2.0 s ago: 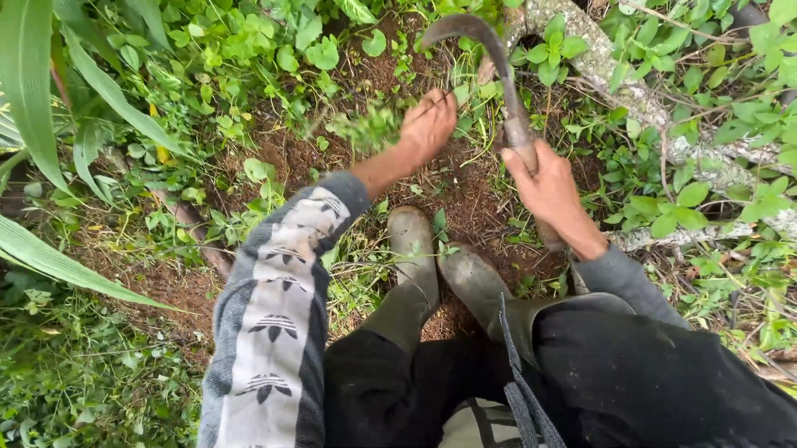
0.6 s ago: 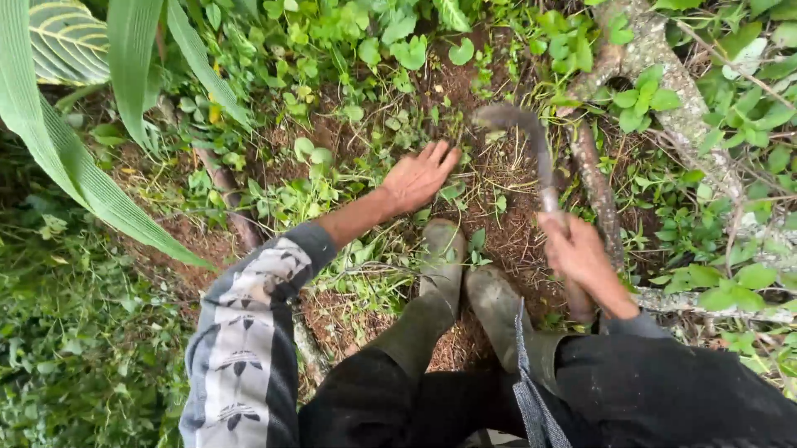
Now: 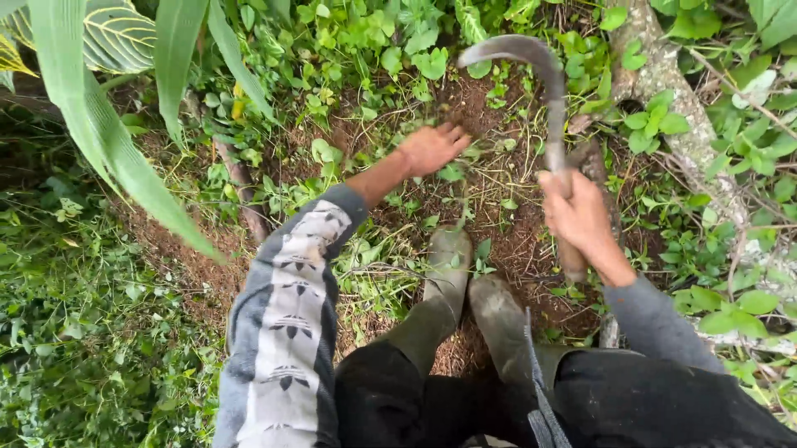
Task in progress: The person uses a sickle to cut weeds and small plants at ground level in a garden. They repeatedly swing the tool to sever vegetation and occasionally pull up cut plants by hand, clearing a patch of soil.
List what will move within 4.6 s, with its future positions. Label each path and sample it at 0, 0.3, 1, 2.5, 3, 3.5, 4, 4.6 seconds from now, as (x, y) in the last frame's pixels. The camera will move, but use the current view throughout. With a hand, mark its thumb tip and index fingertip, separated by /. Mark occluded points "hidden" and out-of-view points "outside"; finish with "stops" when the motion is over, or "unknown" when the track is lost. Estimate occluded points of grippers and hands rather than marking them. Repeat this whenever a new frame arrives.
curved sickle with wooden handle: (555, 134) (488, 141) (458, 141) (426, 96) (428, 89) (429, 139) (414, 103) (366, 116)
bunch of small leafy weeds: hidden hidden (364, 39) (311, 56) (309, 125) (285, 151) (296, 173) (296, 186)
left hand: (442, 149)/(465, 141) (375, 147)/(393, 132) (393, 140)/(416, 112) (366, 80)/(359, 46) (353, 112)/(356, 103) (323, 137)/(330, 135) (320, 143)/(329, 141) (308, 174)/(320, 171)
right hand: (544, 177)/(546, 194) (482, 171)/(484, 184) (460, 168)/(463, 185) (423, 127)/(435, 143) (423, 118)/(433, 134) (429, 163)/(443, 178) (413, 135)/(423, 149) (369, 135)/(382, 156)

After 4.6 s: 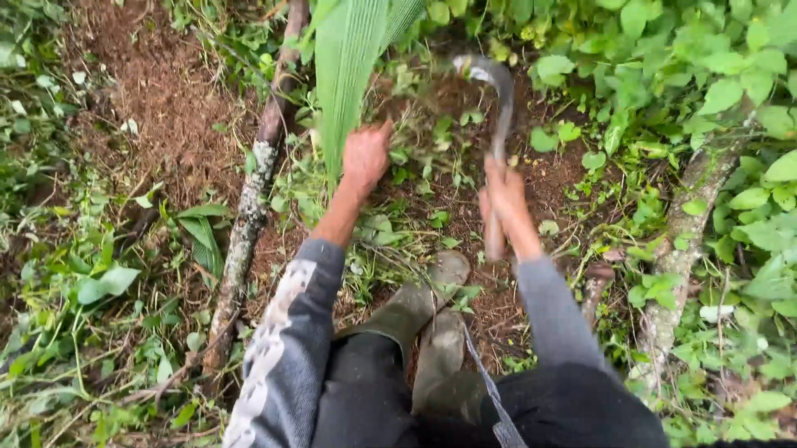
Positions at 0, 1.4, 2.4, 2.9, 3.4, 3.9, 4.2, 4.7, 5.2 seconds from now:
curved sickle with wooden handle: (499, 139) (503, 142) (538, 262) (524, 271) (500, 236) (511, 259) (564, 255) (697, 261) (699, 215)
bunch of small leafy weeds: (367, 137) (363, 160) (399, 159) (401, 164) (343, 201) (383, 210) (425, 247) (549, 223) (549, 223)
left hand: (380, 132)/(389, 137) (406, 175)/(427, 172) (470, 224)/(540, 169) (449, 212)/(449, 199) (393, 234)/(384, 227) (415, 242)/(406, 219) (455, 263)/(421, 224) (466, 221)/(446, 196) (623, 137)/(667, 146)
right hand: (490, 156)/(481, 179) (488, 166)/(482, 183) (527, 287)/(516, 297) (515, 292)/(510, 311) (493, 264)/(488, 279) (507, 281)/(502, 293) (552, 284)/(544, 294) (663, 265)/(652, 268) (669, 228)/(658, 240)

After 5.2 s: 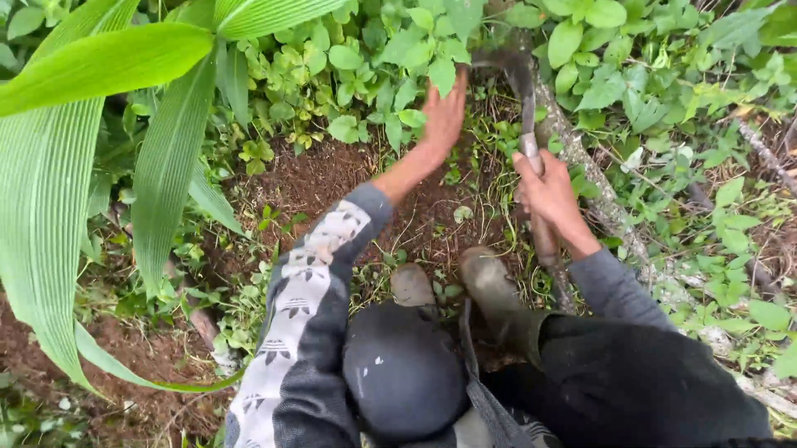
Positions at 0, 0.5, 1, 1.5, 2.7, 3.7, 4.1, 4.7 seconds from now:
curved sickle with wooden handle: (528, 131) (558, 156) (522, 129) (552, 136) (512, 139) (515, 146) (478, 160) (455, 158)
left hand: (434, 105)/(471, 81) (417, 116)/(410, 119) (404, 181)/(397, 171) (458, 181)/(459, 154) (378, 183)/(383, 166) (392, 160)/(402, 154) (372, 166)/(376, 165) (343, 195)/(344, 186)
right hand: (516, 158)/(519, 171) (549, 180)/(552, 197) (509, 152)/(512, 161) (537, 164)/(536, 175) (502, 167)/(503, 174) (513, 178)/(515, 182) (486, 191)/(490, 194) (456, 183)/(461, 187)

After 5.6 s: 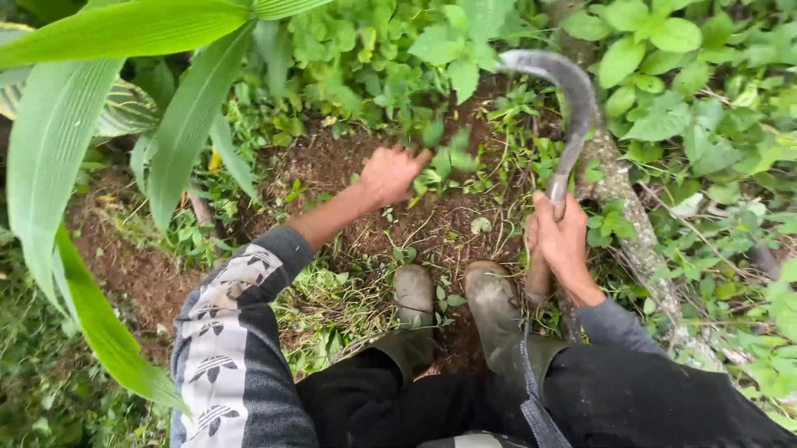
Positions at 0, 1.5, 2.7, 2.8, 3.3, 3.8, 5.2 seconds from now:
curved sickle with wooden handle: (568, 159) (539, 116) (480, 196) (486, 203) (475, 153) (489, 151) (610, 293)
tall weed with broad pointed leaves: (458, 44) (344, 94) (277, 127) (263, 137) (263, 168) (289, 194) (457, 221)
left hand: (400, 182)/(420, 157) (425, 106)/(426, 93) (355, 141)/(366, 118) (335, 142)/(343, 126) (353, 162)/(358, 144) (373, 207)/(386, 200) (491, 303)/(510, 318)
right hand: (538, 196)/(535, 207) (519, 141)/(518, 143) (478, 223)/(478, 229) (481, 229)/(484, 236) (466, 187)/(472, 188) (481, 189)/(490, 197) (581, 324)/(593, 321)

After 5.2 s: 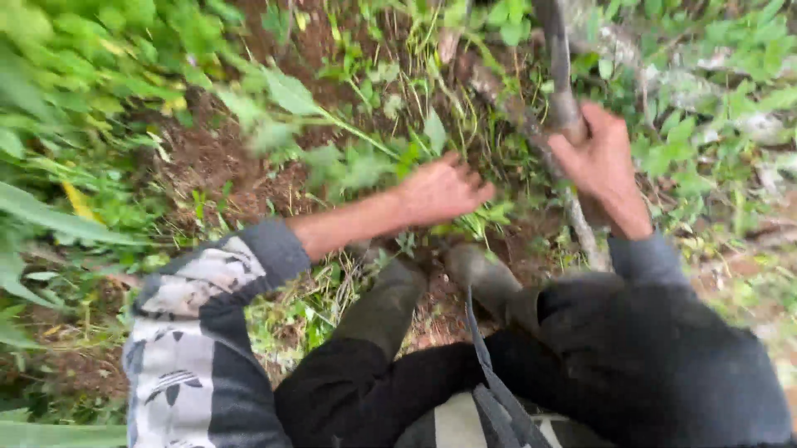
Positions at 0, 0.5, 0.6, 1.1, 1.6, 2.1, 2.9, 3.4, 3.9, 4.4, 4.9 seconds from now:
curved sickle with wooden handle: (563, 93) (583, 133) (569, 133) (578, 169) (566, 149) (469, 136) (329, 260) (445, 192) (632, 220) (620, 244) (670, 240)
short thick brown branch: (529, 131) (529, 131) (529, 131) (539, 180) (436, 143) (381, 143) (317, 278) (396, 267) stops
tall weed with broad pointed leaves: (342, 131) (381, 103) (376, 102) (415, 149) (237, 212) (270, 230) (260, 346) (225, 280) (225, 280) hidden hidden
left hand: (454, 187)/(480, 188) (445, 155)/(471, 134) (440, 153)/(461, 143) (473, 192)/(512, 134) (294, 170)/(314, 132) (368, 185)/(342, 127) (310, 320)/(292, 281) (401, 234)/(398, 201) (505, 154)/(538, 122) (479, 196)/(480, 185) (473, 251)/(471, 239)
right hand: (552, 145)/(562, 134) (567, 184)/(574, 176) (562, 180)/(568, 170) (566, 207)/(573, 207) (564, 190)/(583, 195) (485, 171)/(490, 170) (344, 280)/(355, 266) (453, 228)/(469, 223) (611, 248)/(623, 259) (622, 274)/(619, 285) (664, 261)/(650, 268)

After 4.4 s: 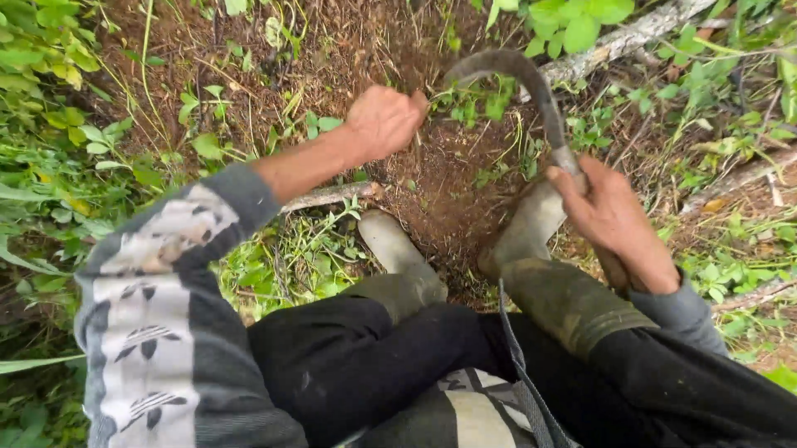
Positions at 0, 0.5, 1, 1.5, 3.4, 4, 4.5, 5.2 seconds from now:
curved sickle with wooden handle: (557, 139) (618, 122) (625, 141) (603, 169) (680, 114) (622, 111) (627, 81) (594, 167)
left hand: (398, 111)/(405, 99) (403, 177)/(405, 165) (484, 164)/(516, 83) (412, 104)/(416, 113) (496, 12)/outside (466, 90)/(460, 87) (477, 65)/(477, 73) (392, 63)/(379, 68)
right hand: (557, 178)/(564, 195) (605, 150)/(601, 167) (606, 169)/(606, 187) (595, 206)/(599, 224) (649, 133)/(643, 147) (600, 147)/(603, 160) (602, 119)/(603, 140) (590, 196)/(593, 213)

